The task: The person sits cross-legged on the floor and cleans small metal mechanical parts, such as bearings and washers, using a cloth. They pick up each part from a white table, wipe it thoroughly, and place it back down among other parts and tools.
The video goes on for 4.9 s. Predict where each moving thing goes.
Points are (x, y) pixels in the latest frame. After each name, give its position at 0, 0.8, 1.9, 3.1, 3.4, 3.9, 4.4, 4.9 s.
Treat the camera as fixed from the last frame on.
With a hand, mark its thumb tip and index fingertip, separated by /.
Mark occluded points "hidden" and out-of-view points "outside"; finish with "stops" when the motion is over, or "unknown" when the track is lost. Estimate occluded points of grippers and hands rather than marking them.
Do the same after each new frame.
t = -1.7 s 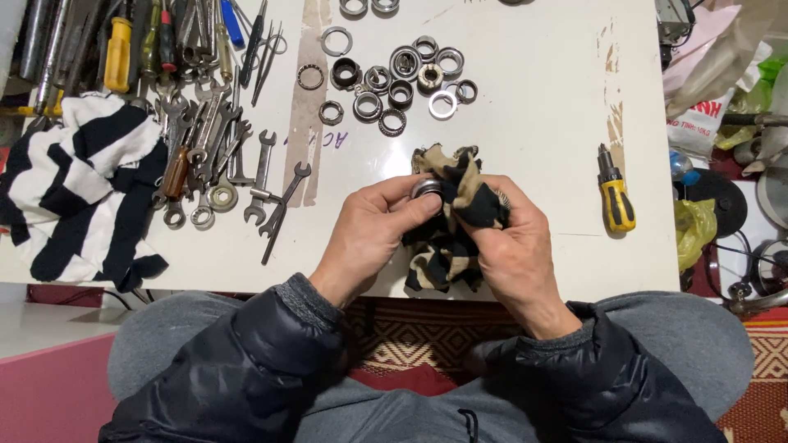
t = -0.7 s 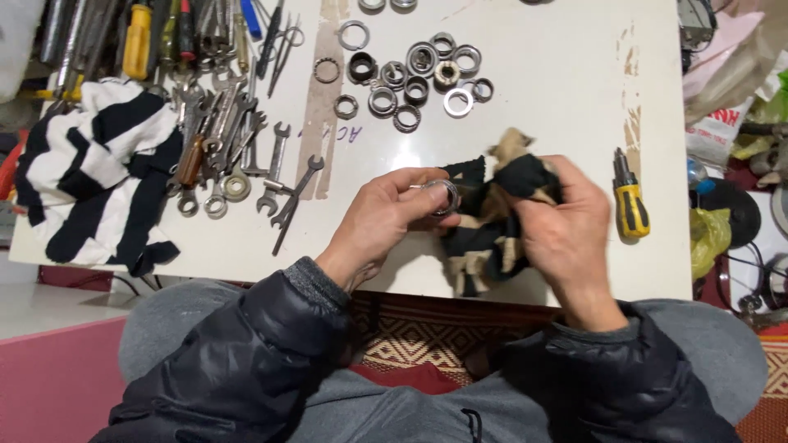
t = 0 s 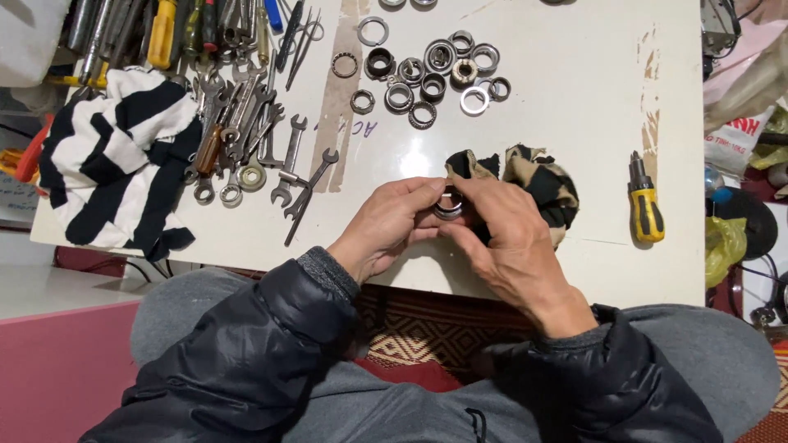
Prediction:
black and tan striped cloth: (529, 187) (529, 187) (501, 185) (532, 187) (525, 191) (521, 198) (519, 195) (508, 183)
steel bearing cup ring: (448, 204) (453, 209) (409, 175) stops
steel bearing cup ring: (399, 97) (399, 97) (398, 81) (492, 152) (493, 149) (480, 156) (478, 154) (483, 169)
left hand: (437, 182)/(449, 188) (450, 181)/(453, 190) (396, 103)/(401, 82) (488, 177)/(491, 136) (487, 163)/(483, 132) (483, 185)/(467, 138) (489, 175)/(472, 129) (473, 178)/(489, 152)
right hand: (438, 229)/(449, 178) (461, 211)/(454, 194) (464, 212)/(495, 171) (521, 168)/(518, 167) (516, 174)/(511, 176) (511, 179)/(504, 181) (508, 185)/(503, 186) (513, 185)/(515, 169)

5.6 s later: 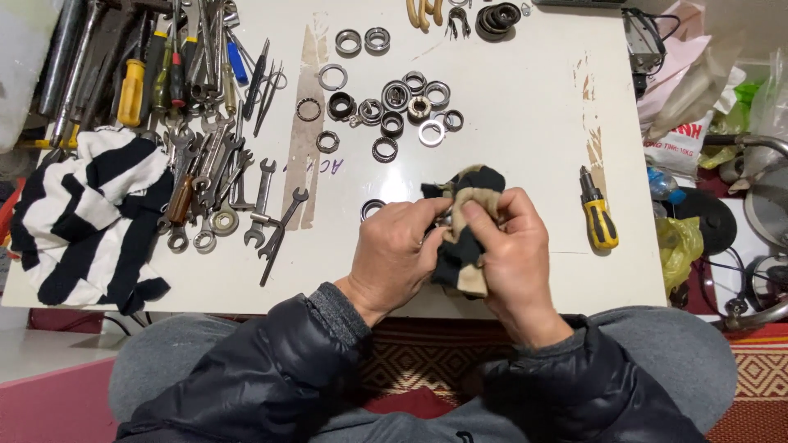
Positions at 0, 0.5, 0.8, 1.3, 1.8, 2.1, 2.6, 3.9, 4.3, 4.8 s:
black and tan striped cloth: (465, 228) (460, 228) (454, 261) (458, 262) (446, 255) (449, 264) (462, 257) (467, 249) (455, 247) (457, 249)
steel bearing cup ring: (443, 220) hidden hidden hidden hidden hidden hidden (463, 236) (456, 227) (449, 216)
left hand: (443, 225)/(448, 204) (437, 229)/(446, 207) (443, 233)/(447, 214) (446, 231)/(449, 215) (421, 232)/(445, 215) (424, 235)/(450, 220) (436, 227)/(456, 220) (468, 250)/(466, 226) (458, 231)/(453, 221) (439, 235)/(448, 234)
right hand: (466, 197)/(479, 207) (446, 216)/(453, 217) (474, 203)/(454, 224) (473, 200)/(449, 227) (466, 200)/(443, 235) (476, 205)/(434, 215) (494, 197)/(460, 225) (498, 189)/(447, 200) (476, 215)/(457, 216) (475, 217)/(466, 226)

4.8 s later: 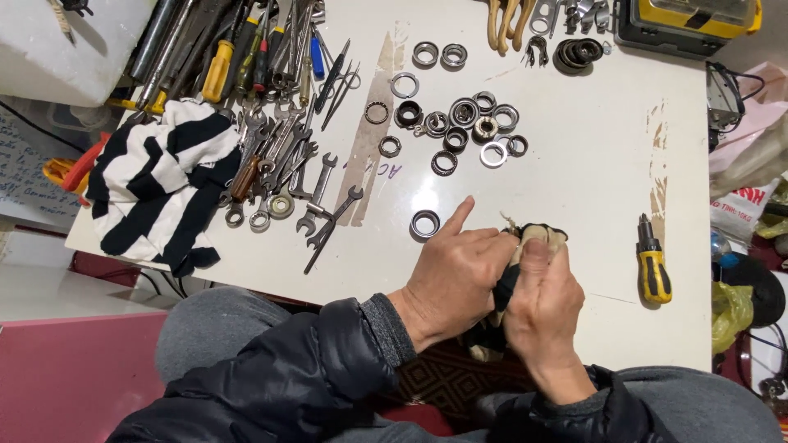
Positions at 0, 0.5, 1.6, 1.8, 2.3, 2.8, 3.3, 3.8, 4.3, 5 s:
black and tan striped cloth: (511, 273) (526, 256) (517, 277) (519, 283) (517, 282) (523, 273) (517, 264) (510, 273) (542, 250) (514, 242)
left hand: (496, 256)/(506, 256) (500, 244)/(509, 222) (521, 261)/(523, 236) (518, 256)/(529, 239) (519, 261)/(524, 235) (524, 265)/(527, 234) (522, 261)/(519, 234) (501, 264)/(518, 245) (521, 259)/(524, 232) (501, 262)/(510, 248)
right hand: (539, 245)/(521, 251) (583, 233)/(527, 248) (534, 248)/(535, 247) (548, 244)/(538, 251) (537, 243)/(538, 251) (532, 246)/(534, 250) (527, 245)/(526, 240) (528, 239)/(512, 254) (527, 252)/(546, 219) (501, 246)/(510, 234)

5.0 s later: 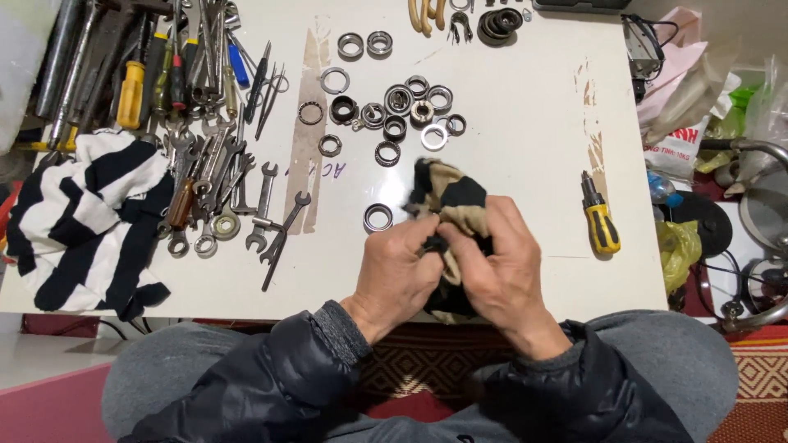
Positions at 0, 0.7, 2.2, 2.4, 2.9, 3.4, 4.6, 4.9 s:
black and tan striped cloth: (452, 221) (464, 261) (476, 239) (465, 241) (452, 248) (452, 254) (458, 265) (447, 262)
left hand: (446, 244)/(451, 229) (457, 239)/(459, 223) (448, 239)/(449, 213) (443, 233)/(450, 210) (436, 234)/(446, 226) (445, 238)/(450, 231) (455, 241)/(454, 217) (447, 241)/(453, 233)
right hand: (440, 228)/(446, 214) (468, 203)/(453, 225) (487, 197)/(490, 204) (444, 217)/(454, 210) (446, 222)/(450, 219) (452, 215)/(451, 214) (472, 208)/(466, 214) (446, 229)/(454, 241)

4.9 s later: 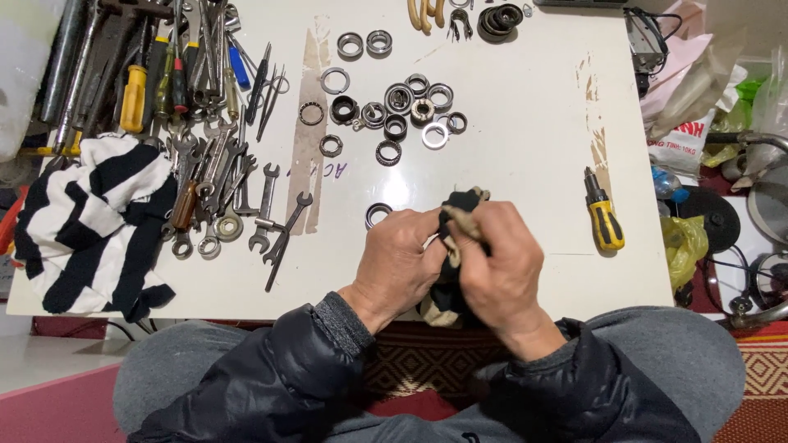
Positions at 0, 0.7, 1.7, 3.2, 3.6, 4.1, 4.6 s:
left hand: (453, 231)/(459, 223) (454, 229)/(454, 203) (448, 235)/(457, 217) (439, 230)/(449, 226) (444, 234)/(448, 220) (445, 233)/(450, 221) (436, 226)/(450, 210)
right hand: (451, 219)/(460, 231) (478, 200)/(474, 200) (479, 209)/(472, 207) (451, 212)/(459, 222) (470, 199)/(464, 207) (467, 202)/(464, 212) (448, 212)/(452, 217)

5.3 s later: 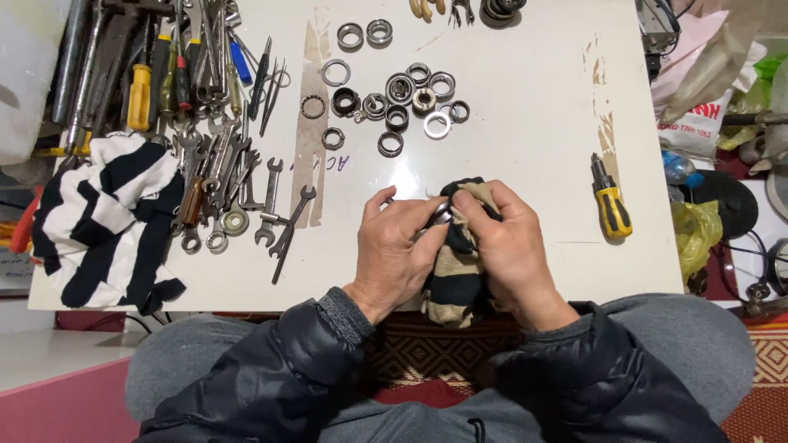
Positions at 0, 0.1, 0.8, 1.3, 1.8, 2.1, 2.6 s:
black and tan striped cloth: (456, 255) (449, 252) (466, 245) (461, 253) (462, 256) (454, 253) (469, 245)
left hand: (447, 222)/(450, 200) (442, 222)/(446, 199) (459, 222)/(455, 194) (455, 219)/(457, 199) (458, 224)/(460, 201) (443, 222)/(451, 219) (451, 214)/(438, 175)
right hand: (455, 191)/(456, 200) (442, 203)/(452, 210) (477, 180)/(471, 198) (479, 183)/(470, 210) (480, 188)/(469, 207) (454, 209)/(458, 219) (492, 181)/(479, 185)

